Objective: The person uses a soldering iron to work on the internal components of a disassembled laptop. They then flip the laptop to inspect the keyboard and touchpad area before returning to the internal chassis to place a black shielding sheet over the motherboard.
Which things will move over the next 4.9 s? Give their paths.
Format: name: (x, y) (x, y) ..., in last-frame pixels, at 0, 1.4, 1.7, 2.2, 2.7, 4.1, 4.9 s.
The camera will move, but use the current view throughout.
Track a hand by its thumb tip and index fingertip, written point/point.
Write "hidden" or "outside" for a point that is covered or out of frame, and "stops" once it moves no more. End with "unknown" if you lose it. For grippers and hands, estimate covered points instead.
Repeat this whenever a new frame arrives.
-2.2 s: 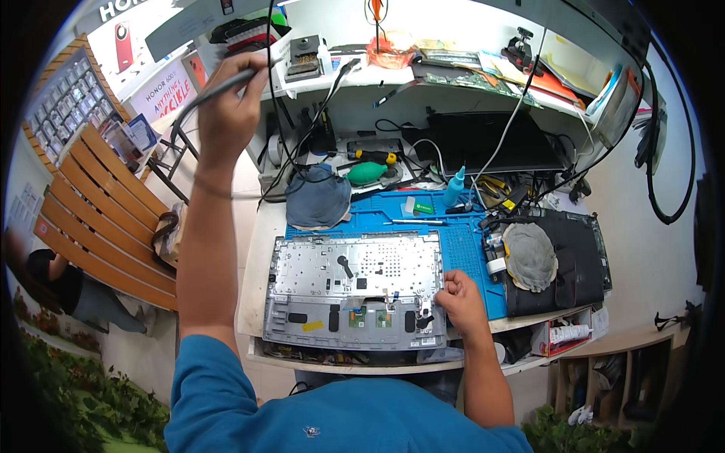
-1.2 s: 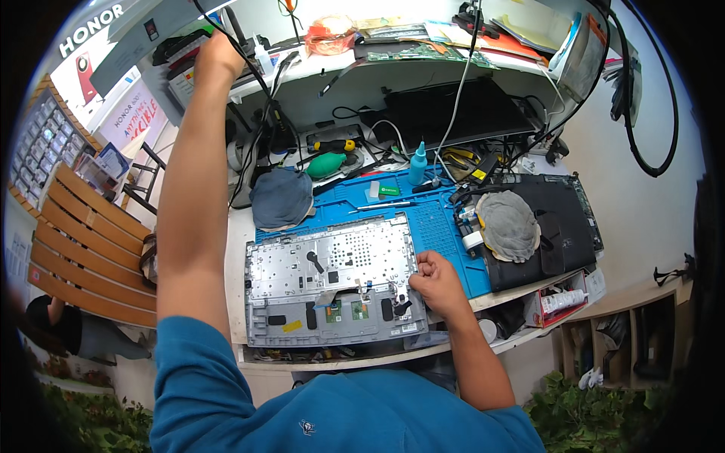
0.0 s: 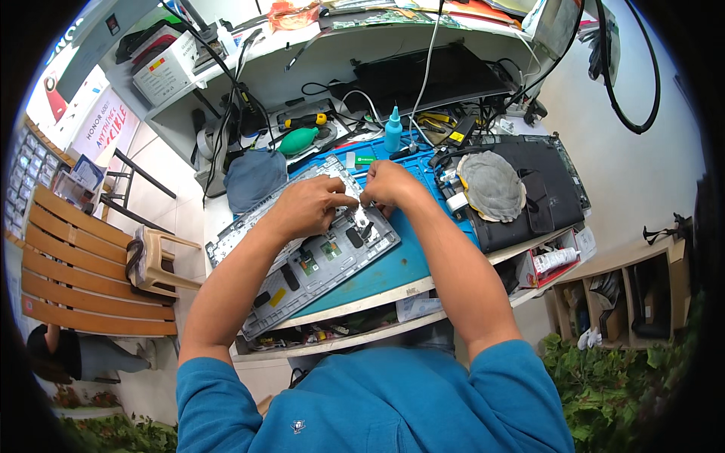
left hand: (328, 212)/(356, 205) (199, 246)/(193, 239) (209, 267)/(204, 263) (209, 257)/(209, 255) (210, 266)/(205, 249) (208, 265)/(203, 241) (217, 267)/(201, 236)
right hand: (363, 204)/(371, 189) (364, 208)/(372, 196) (367, 204)/(371, 195) (369, 198)/(367, 195) (368, 223)/(367, 201) (376, 249)/(366, 206) (359, 251)/(372, 206)

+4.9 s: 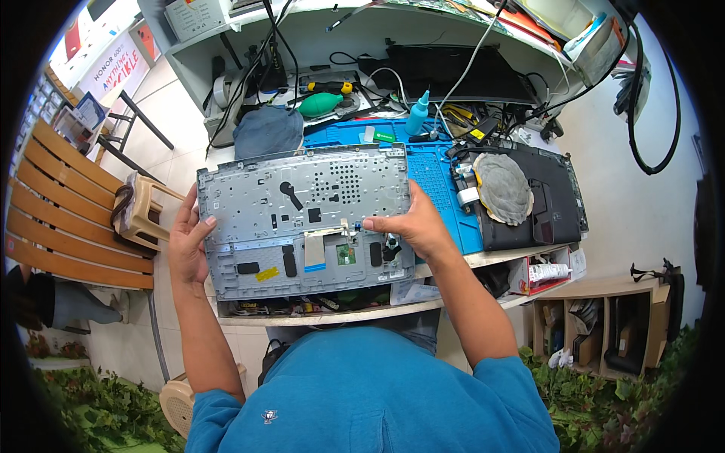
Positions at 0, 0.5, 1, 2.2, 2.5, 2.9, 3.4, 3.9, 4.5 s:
silver laptop keyboard top case: (306, 223) (317, 197) (303, 226) (318, 210) (317, 212) (313, 212) (316, 212) (318, 204) (324, 204)
left hand: (212, 220)/(200, 185) (239, 207)/(220, 170) (214, 234)/(204, 206) (244, 263)/(226, 234) (241, 260)/(222, 232) (233, 258)/(218, 229) (231, 247)/(218, 220) (233, 234)/(216, 210) (234, 234)/(211, 205)
right hand: (365, 226)/(382, 184) (367, 191)/(384, 156) (356, 212)/(385, 176) (362, 167)/(371, 137) (386, 148)/(374, 134) (398, 153)/(379, 141) (411, 144)/(410, 144) (437, 158)/(434, 149) (433, 168)/(424, 152)

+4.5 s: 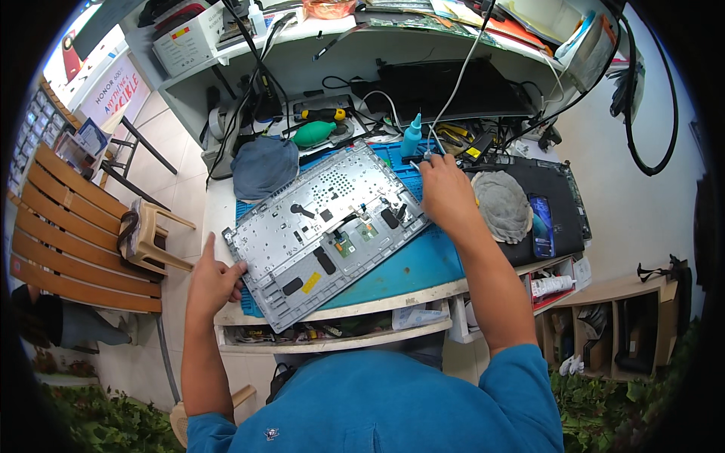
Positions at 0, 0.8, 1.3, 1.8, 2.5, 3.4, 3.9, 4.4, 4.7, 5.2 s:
thin silver pen-shaped tool: (417, 168) (430, 182) stops
left hand: (238, 264)/(214, 236) (329, 214)/(347, 208) (331, 213)/(350, 208) (327, 213)/(348, 204) (434, 214)/(436, 209) (431, 233)/(430, 228) (344, 175)/(340, 174) (344, 201)/(346, 197) (340, 205)/(347, 197) (289, 138)/(291, 132)
right hand: (430, 189)/(421, 174) (376, 217)/(361, 206) (377, 217)/(357, 207) (380, 216)/(358, 198) (354, 227)/(351, 211) (339, 223)/(345, 204) (366, 224)/(356, 211) (371, 224)/(358, 208) (373, 225)/(358, 207) (380, 217)/(361, 205)

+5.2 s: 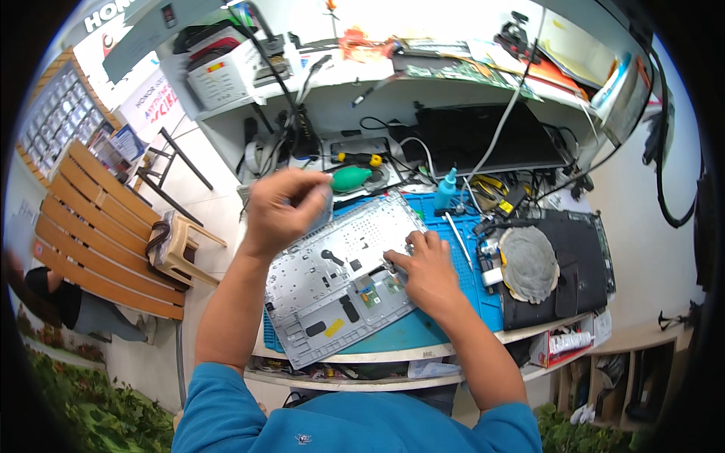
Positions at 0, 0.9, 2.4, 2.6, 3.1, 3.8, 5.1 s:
black corded soldering iron: (261, 22) (244, 18) (302, 239) (318, 240) (324, 240) (325, 242) (328, 252)
left hand: (320, 190)/(323, 184) (260, 21)/(251, 27) (331, 240)/(332, 233) (354, 246)/(351, 240) (360, 246)/(355, 242) (362, 249)/(357, 245) (344, 253)/(345, 247)

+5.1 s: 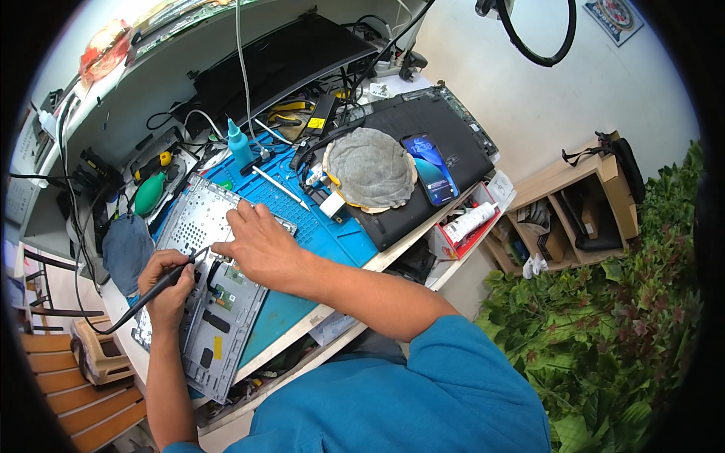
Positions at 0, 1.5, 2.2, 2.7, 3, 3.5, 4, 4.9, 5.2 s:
right hand: (234, 251)/(215, 247) (250, 246)/(225, 245) (250, 248)/(224, 244) unknown

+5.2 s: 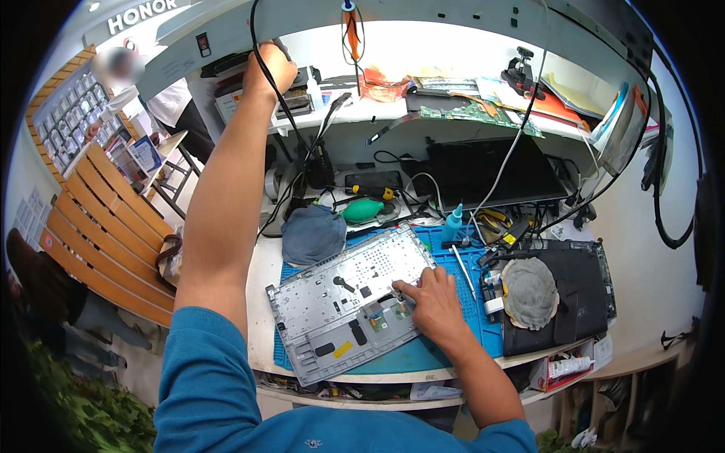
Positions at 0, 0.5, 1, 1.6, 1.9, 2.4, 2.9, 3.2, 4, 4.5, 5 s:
silver laptop keyboard top case: (355, 304) (355, 304) (355, 304) (355, 304) (355, 304) (355, 304) (355, 304) (358, 306) (369, 302) (357, 293) (359, 344)
black corded soldering iron: (279, 48) (269, 43) (289, 68) (289, 68) (289, 68) hidden hidden hidden hidden hidden hidden
left hand: (293, 61)/(278, 49) (282, 66)/(274, 62) (281, 185)/(284, 181) (377, 288)/(387, 284) (372, 282)/(388, 277) (368, 279)/(383, 271) (270, 325)/(272, 325) (285, 325)/(278, 329) (285, 320)/(282, 328) (256, 314)/(246, 285) (249, 353)/(236, 342)
right hand: (413, 299)/(397, 285) (412, 298)/(394, 284) (415, 298)/(397, 285) (414, 298)/(395, 284) (415, 295)/(396, 285) (417, 293)/(396, 283) (422, 291)/(402, 279) (433, 278)/(414, 257) (452, 256)/(450, 250) (455, 273)/(464, 250) (462, 334)/(466, 322)

